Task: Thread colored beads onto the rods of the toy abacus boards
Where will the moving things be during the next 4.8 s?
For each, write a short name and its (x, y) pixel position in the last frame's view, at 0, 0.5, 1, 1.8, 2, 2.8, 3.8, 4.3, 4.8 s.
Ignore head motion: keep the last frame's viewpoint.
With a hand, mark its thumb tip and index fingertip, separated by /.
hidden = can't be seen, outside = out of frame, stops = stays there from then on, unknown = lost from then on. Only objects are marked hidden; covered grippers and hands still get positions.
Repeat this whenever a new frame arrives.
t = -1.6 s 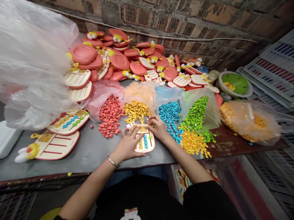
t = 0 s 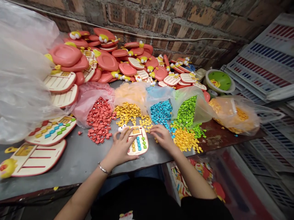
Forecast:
left hand: (138, 156)/(137, 136) (138, 157)/(137, 137) (139, 157)/(137, 136) (139, 157)/(137, 137) (139, 157)/(137, 137) (139, 157)/(137, 137) (137, 159)/(137, 137) (132, 145)/(124, 131) (129, 139)/(130, 134)
right hand: (153, 131)/(152, 132) (177, 120)/(175, 118) (144, 125)/(143, 125) (141, 120)/(139, 122) (141, 121)/(139, 122) (140, 128)/(140, 129) (141, 129)/(142, 126) unknown

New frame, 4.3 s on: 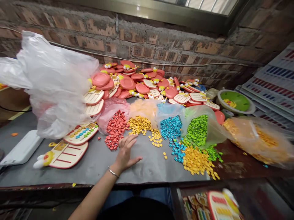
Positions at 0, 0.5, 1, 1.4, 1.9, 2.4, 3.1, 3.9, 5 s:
cream and red rabbit abacus board: (154, 94) (154, 94) (153, 93) (155, 93) (159, 112) (142, 162) (143, 162) (143, 152) (144, 153)
red bead: hidden hidden hidden hidden hidden hidden (148, 140) (147, 144) (138, 163)
left hand: (141, 155)/(137, 140) (139, 149)/(141, 144) (141, 149)/(141, 145) (140, 148)/(140, 145) (130, 146)/(131, 141) (136, 152)/(136, 151) (142, 184)/(138, 152) (142, 170)/(137, 140) (142, 171)/(138, 142)

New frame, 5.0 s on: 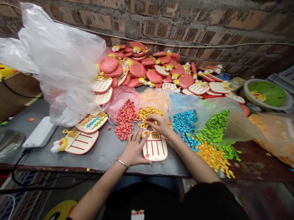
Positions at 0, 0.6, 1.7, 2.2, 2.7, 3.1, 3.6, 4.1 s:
left hand: (152, 164)/(149, 134) (153, 164)/(151, 136) (155, 166)/(148, 141) (154, 165)/(150, 149) (155, 167)/(151, 137) stops
right hand: (147, 122)/(146, 122) (163, 136)/(160, 138) (135, 121)/(134, 122) (164, 131)/(162, 132) (165, 142)/(164, 139) (154, 141)/(152, 140) (138, 133)/(137, 132) (149, 130)/(146, 130)

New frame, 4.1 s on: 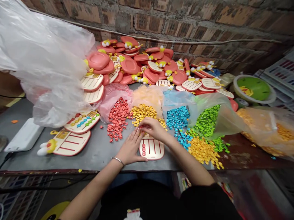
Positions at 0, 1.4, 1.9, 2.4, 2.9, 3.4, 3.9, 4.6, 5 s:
yellow bead: hidden hidden hidden hidden (153, 120) (156, 133) (149, 153) stops
right hand: (142, 128)/(139, 128) (160, 134)/(156, 134) (159, 137)/(158, 139) (146, 137)/(146, 135) (153, 122)/(151, 121) (157, 136)/(155, 136) (149, 146)/(146, 139) (158, 130)/(156, 130) (155, 138)/(154, 139)

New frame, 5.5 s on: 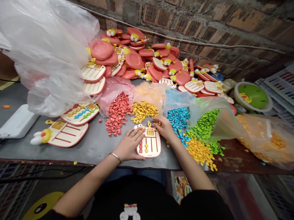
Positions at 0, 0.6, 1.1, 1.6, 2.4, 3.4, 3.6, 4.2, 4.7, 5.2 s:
blue bead: hidden hidden hidden hidden hidden hidden hidden hidden (169, 126) (160, 130)
left hand: (147, 160)/(147, 135) (146, 159)/(148, 146) (146, 160)/(148, 135) (146, 160)/(147, 131) (145, 159)/(147, 134) (145, 159)/(147, 142) (145, 159)/(147, 142) (145, 160)/(147, 135) (145, 159)/(148, 133) (145, 157)/(148, 136)
right hand: (153, 124)/(150, 121) (155, 131)/(152, 130) (156, 138)/(154, 132) (151, 140)/(148, 133) (146, 139)/(145, 131) (156, 129)/(155, 128) (155, 130)/(154, 131) (153, 137)/(150, 134) (165, 128)/(163, 126) (159, 130)/(159, 129)

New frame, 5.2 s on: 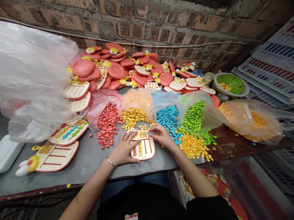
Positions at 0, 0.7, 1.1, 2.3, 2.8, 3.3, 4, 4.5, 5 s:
blue bead: (150, 133) (146, 139) (146, 146) (147, 154) stops
left hand: (141, 163)/(141, 142) (141, 162)/(142, 142) (140, 162)/(141, 141) (140, 161)/(143, 140) (139, 161)/(147, 148) (140, 161)/(145, 143) (140, 162)/(146, 145) (140, 162)/(145, 145) (140, 162)/(144, 139)
right hand: (150, 133)/(150, 132) (145, 139)/(148, 140) (144, 149)/(147, 149) (146, 142)/(143, 136) (167, 131)/(165, 133) (149, 137)/(148, 139) (168, 135)/(166, 134) (150, 134)/(148, 135) (146, 144)/(144, 140)

